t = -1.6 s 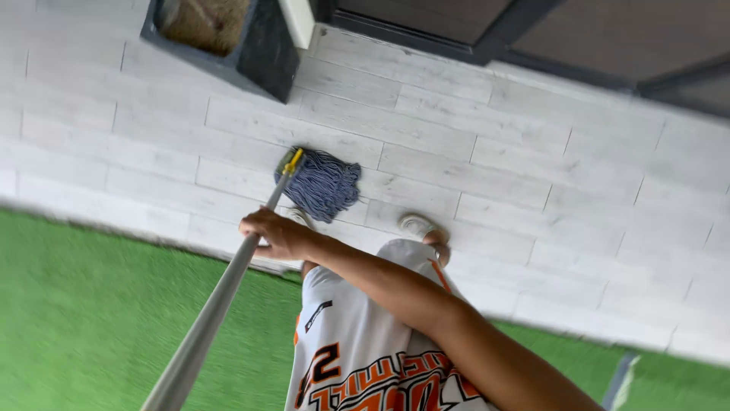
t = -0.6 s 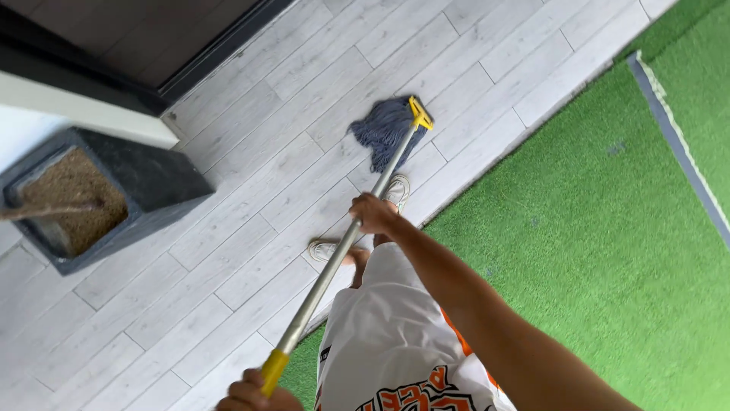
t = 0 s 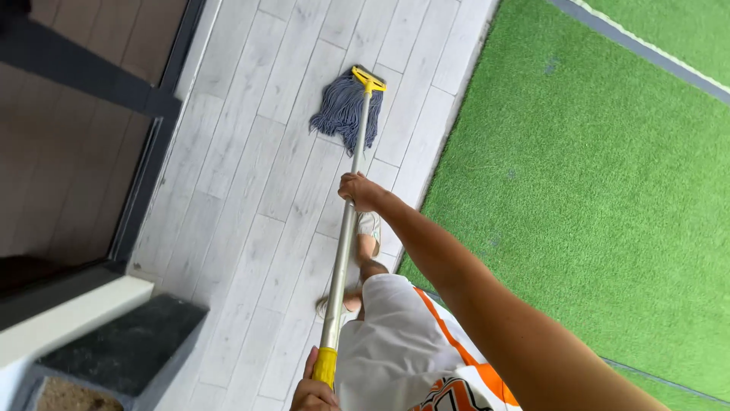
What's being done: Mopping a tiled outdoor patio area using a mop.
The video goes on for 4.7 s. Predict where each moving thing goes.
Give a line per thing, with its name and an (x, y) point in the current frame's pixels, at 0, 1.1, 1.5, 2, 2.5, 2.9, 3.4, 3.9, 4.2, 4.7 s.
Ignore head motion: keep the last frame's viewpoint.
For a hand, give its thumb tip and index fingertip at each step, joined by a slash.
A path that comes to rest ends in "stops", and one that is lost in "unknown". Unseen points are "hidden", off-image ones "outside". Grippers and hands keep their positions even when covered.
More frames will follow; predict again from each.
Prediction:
string mop with silver and yellow handle: (357, 163) (384, 10) outside outside outside outside outside outside outside outside
left hand: (334, 392)/(315, 357) (334, 183)/(328, 198) outside outside outside outside outside outside outside outside
right hand: (355, 206)/(352, 203) (366, 45)/(365, 51) outside outside outside outside outside outside outside outside

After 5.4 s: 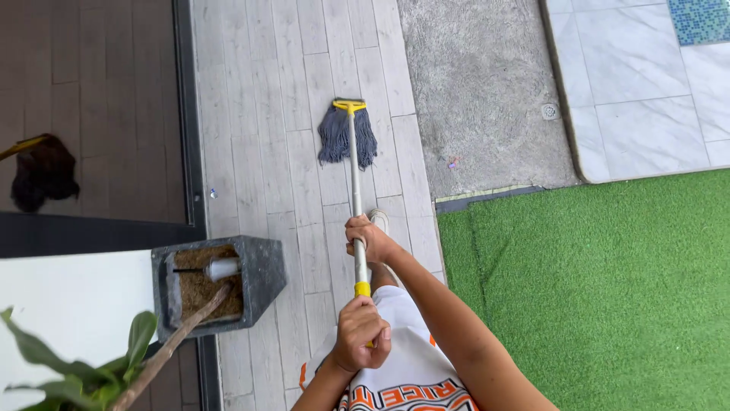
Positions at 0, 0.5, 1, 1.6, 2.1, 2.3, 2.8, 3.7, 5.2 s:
string mop with silver and yellow handle: (356, 185) (357, 33) outside outside outside outside outside outside outside
left hand: (386, 329)/(383, 340) (395, 112)/(392, 123) outside outside outside outside outside outside outside
right hand: (350, 250)/(354, 246) (353, 119)/(358, 113) (335, 9)/(340, 1) outside outside outside outside outside outside

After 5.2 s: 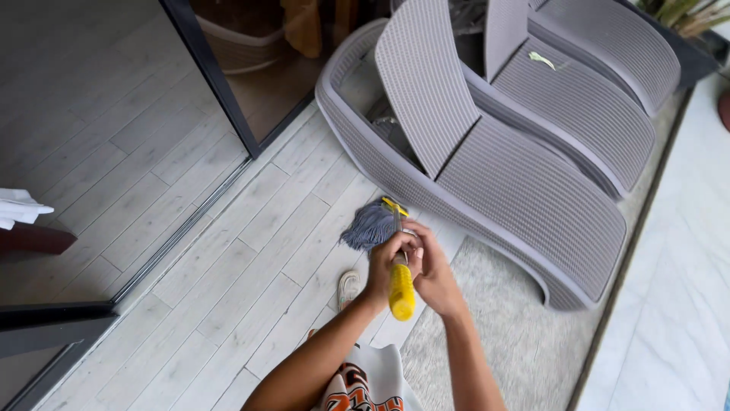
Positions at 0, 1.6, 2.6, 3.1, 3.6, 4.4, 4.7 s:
string mop with silver and yellow handle: (398, 232) (358, 258) (286, 318) (332, 214) (309, 237) outside outside
left hand: (418, 256)/(417, 257) (406, 192)/(404, 206) (321, 249)/(318, 256) (364, 147)/(362, 157) (334, 196)/(327, 200) outside outside
right hand: (402, 261)/(398, 229) (419, 113)/(428, 103) (354, 157)/(376, 160) (407, 76)/(401, 74) (381, 118)/(383, 125) outside outside

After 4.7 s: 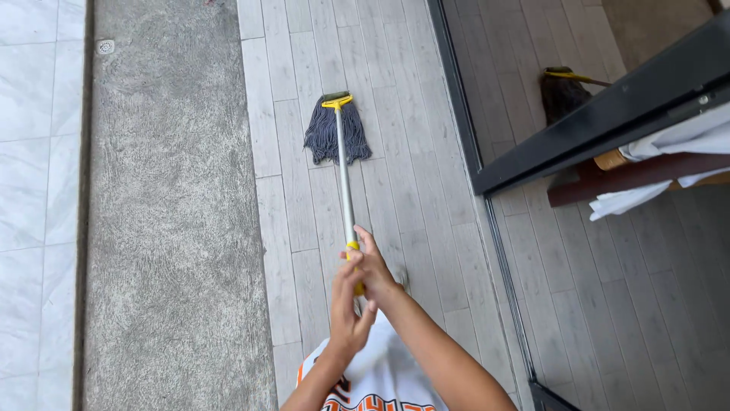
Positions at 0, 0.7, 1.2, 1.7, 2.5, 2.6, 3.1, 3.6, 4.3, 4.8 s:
string mop with silver and yellow handle: (344, 185) outside outside outside outside outside outside outside outside outside
left hand: (373, 294)/(369, 268) (368, 35)/(370, 43) outside outside outside outside outside outside outside outside
right hand: (349, 253)/(353, 229) (343, 56)/(346, 54) outside outside outside outside outside outside outside outside

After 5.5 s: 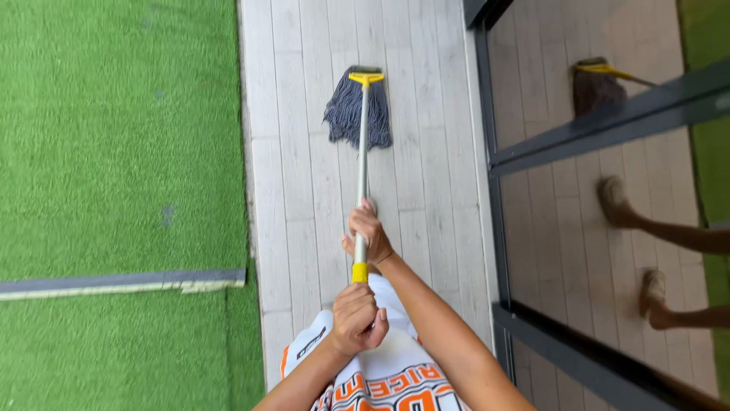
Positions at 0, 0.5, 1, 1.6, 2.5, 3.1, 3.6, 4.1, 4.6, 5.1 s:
string mop with silver and yellow handle: (363, 174) outside outside outside outside outside outside outside outside outside
left hand: (384, 306)/(374, 321) (389, 77)/(381, 89) outside outside outside unknown
right hand: (344, 235)/(354, 237) (346, 72)/(357, 72) outside outside outside outside outside outside outside outside/(418, 10)

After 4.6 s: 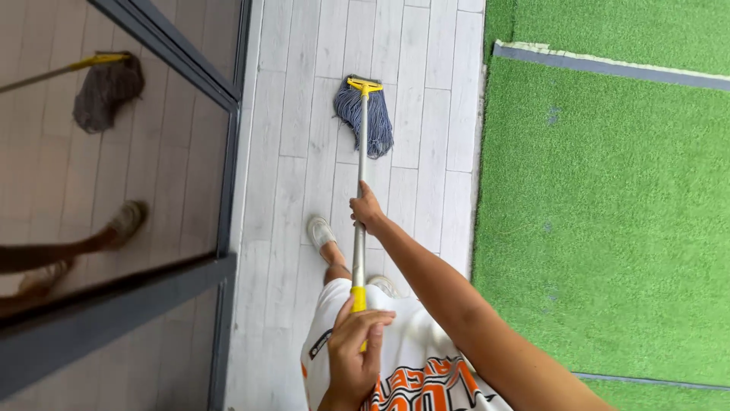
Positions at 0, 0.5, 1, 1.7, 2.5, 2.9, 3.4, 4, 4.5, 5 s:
string mop with silver and yellow handle: (363, 171) (319, 62) outside outside outside outside outside outside outside outside
left hand: (380, 325)/(390, 323) (303, 180)/(308, 197) (351, 20)/(350, 45) outside outside outside outside outside outside outside
right hand: (354, 203)/(362, 181) (330, 122)/(336, 104) (349, 31)/(356, 18) outside outside outside outside outside outside outside

